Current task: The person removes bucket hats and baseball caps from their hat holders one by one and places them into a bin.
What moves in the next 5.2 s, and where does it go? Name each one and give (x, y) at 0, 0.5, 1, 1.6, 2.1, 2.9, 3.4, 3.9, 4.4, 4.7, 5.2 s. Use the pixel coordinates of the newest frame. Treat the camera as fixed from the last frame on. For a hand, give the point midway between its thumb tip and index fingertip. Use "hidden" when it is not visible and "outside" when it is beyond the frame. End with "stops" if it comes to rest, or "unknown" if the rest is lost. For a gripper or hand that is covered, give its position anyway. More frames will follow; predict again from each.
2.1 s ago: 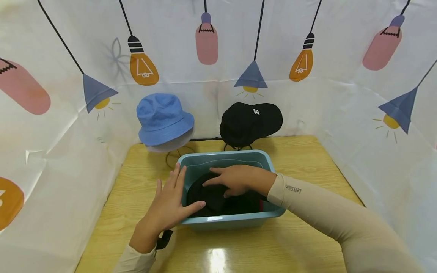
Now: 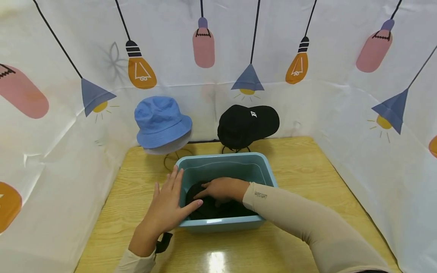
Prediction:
right hand: (204, 206) (206, 204) (205, 193) (209, 170) (212, 155) (221, 129) (223, 124) (226, 121) (228, 121) (230, 121) (232, 120)

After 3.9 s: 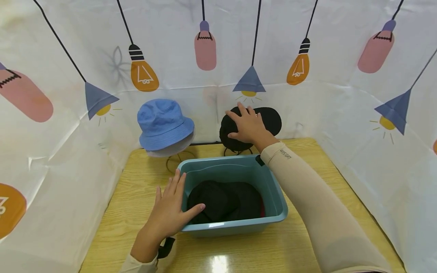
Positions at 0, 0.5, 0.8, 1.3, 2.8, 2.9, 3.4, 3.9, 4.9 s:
black baseball cap with white letter logo: (247, 127) (247, 127) (247, 127) (246, 128) (242, 117) (242, 117) (243, 113) (243, 114) (240, 124)
right hand: (227, 123) (230, 123) (232, 123) (234, 122) (245, 106) (245, 106) (249, 101) (249, 99) (246, 107)

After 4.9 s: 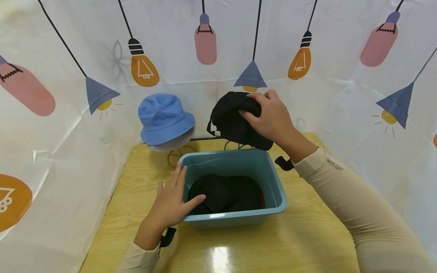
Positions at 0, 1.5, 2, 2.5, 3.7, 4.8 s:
black baseball cap with white letter logo: (240, 120) (230, 161) (224, 175) (225, 182) (222, 192) (222, 193)
right hand: (246, 103) (233, 146) (226, 162) (222, 172) (210, 183) (211, 202)

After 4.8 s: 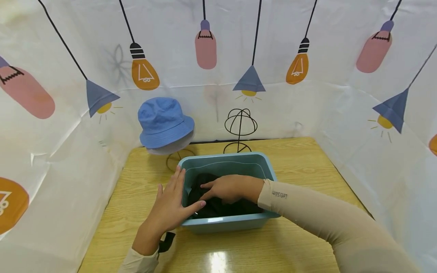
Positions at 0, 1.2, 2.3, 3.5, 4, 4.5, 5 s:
right hand: (210, 205) (210, 210) (203, 209) (207, 214) (207, 206) (221, 181) (244, 171)

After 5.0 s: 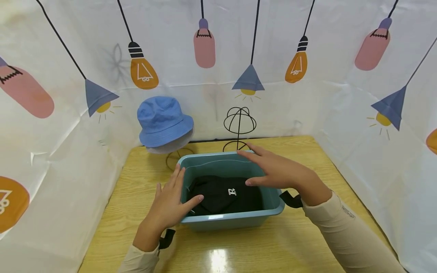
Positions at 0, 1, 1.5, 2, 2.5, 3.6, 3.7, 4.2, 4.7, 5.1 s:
right hand: (242, 169) (259, 179) (258, 180) (256, 187) (263, 184) stops

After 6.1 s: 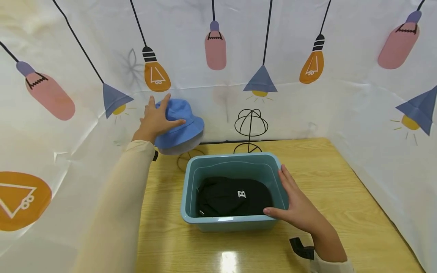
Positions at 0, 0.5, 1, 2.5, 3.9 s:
blue bucket hat: (177, 124) (177, 124) (178, 125) (176, 114) (193, 117)
left hand: (174, 104) (178, 104) (178, 110) (171, 94) (191, 99)

